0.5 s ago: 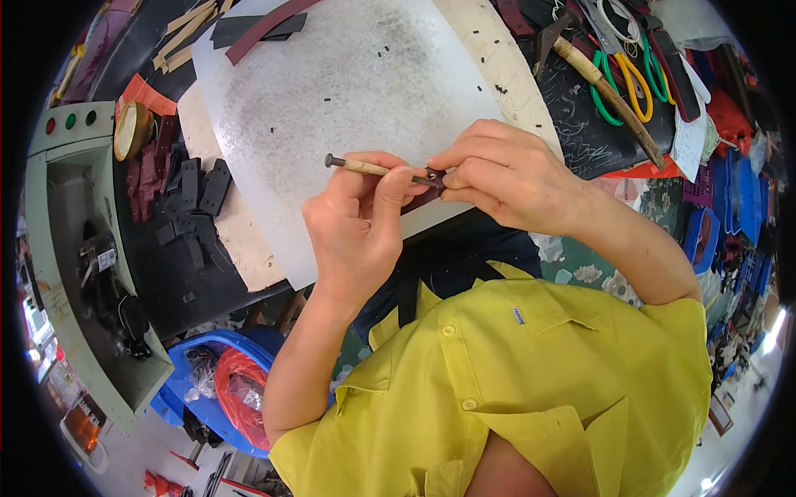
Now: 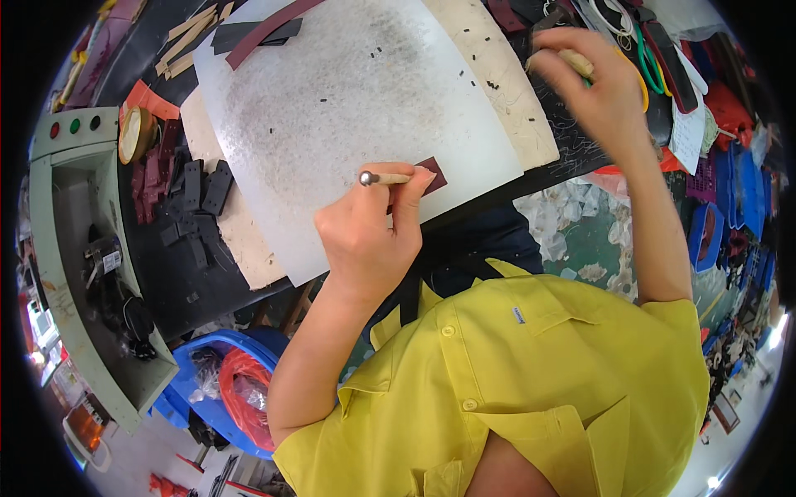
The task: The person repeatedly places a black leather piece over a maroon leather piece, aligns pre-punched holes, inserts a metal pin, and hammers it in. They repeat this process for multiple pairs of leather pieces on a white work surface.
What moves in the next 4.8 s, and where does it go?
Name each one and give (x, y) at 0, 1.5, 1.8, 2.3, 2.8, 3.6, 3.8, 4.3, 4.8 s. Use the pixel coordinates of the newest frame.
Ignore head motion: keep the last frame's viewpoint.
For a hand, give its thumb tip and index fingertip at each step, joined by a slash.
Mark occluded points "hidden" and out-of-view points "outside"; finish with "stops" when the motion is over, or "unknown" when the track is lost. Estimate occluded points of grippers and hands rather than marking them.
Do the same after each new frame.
wooden-handled hammer: (580, 65) (526, 173) (528, 172) (753, 196) (517, 166) (514, 177) (516, 177) (510, 172) (711, 162)
tape-wrapped metal punch: (387, 179) (372, 158) (385, 156) (442, 136) (410, 156) (338, 202) (335, 190) (359, 186) (407, 171)
left hand: (421, 169)/(399, 189) (396, 153)/(393, 156) (416, 156)/(404, 165) (443, 148)/(426, 162) (415, 155)/(407, 159) (365, 192)/(357, 198) (363, 187)/(356, 196) (375, 188)/(365, 194) (404, 182)/(387, 195)
right hand: (539, 73)/(546, 53) (531, 182)/(535, 161) (532, 187)/(532, 171) (635, 108)/(653, 102) (530, 166)/(538, 156) (536, 168)/(539, 162) (537, 171)/(540, 162) (534, 170)/(537, 162) (558, 98)/(573, 78)

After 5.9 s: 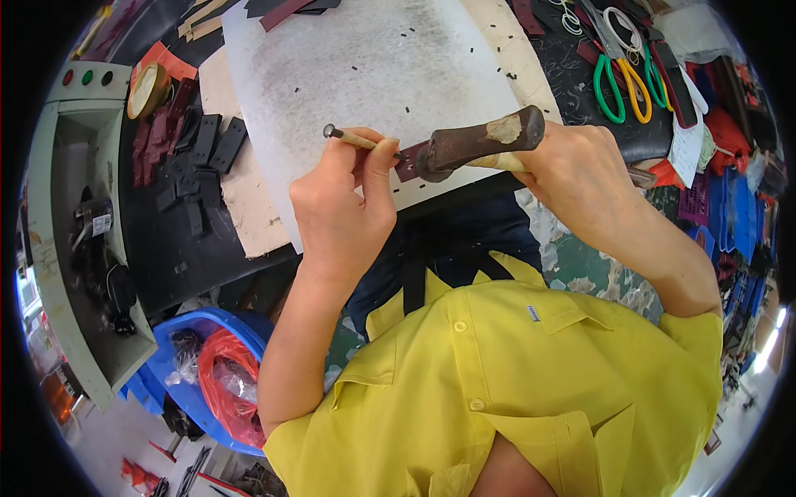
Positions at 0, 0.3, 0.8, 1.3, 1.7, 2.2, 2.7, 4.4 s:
wooden-handled hammer: (507, 154) (502, 145) (560, 36) (620, 75) stops
tape-wrapped metal punch: (361, 142) (386, 144) (406, 140) (403, 162) (406, 160) (191, 155) hidden (315, 4)
maroon leather piece with holes: (417, 160) (417, 160) (417, 160) (435, 153) (473, 100) (505, 56) (526, 29) (536, 17)
black leather piece with holes: hidden hidden hidden hidden (437, 158) (209, 141) hidden hidden
left hand: (387, 143)/(377, 147) (399, 148)/(394, 150) (417, 144)/(400, 154) (406, 153)/(398, 157) (408, 167)/(400, 147) (220, 141)/(200, 129) (284, 65)/(287, 51) (526, 34)/(527, 8)
right hand: (522, 157)/(527, 149) (523, 146)/(529, 134) (570, 54)/(564, 32) (483, 141)/(484, 122) (514, 44)/(506, 33) (517, 24)/(515, 7) (569, 44)/(573, 29) (604, 44)/(603, 30)

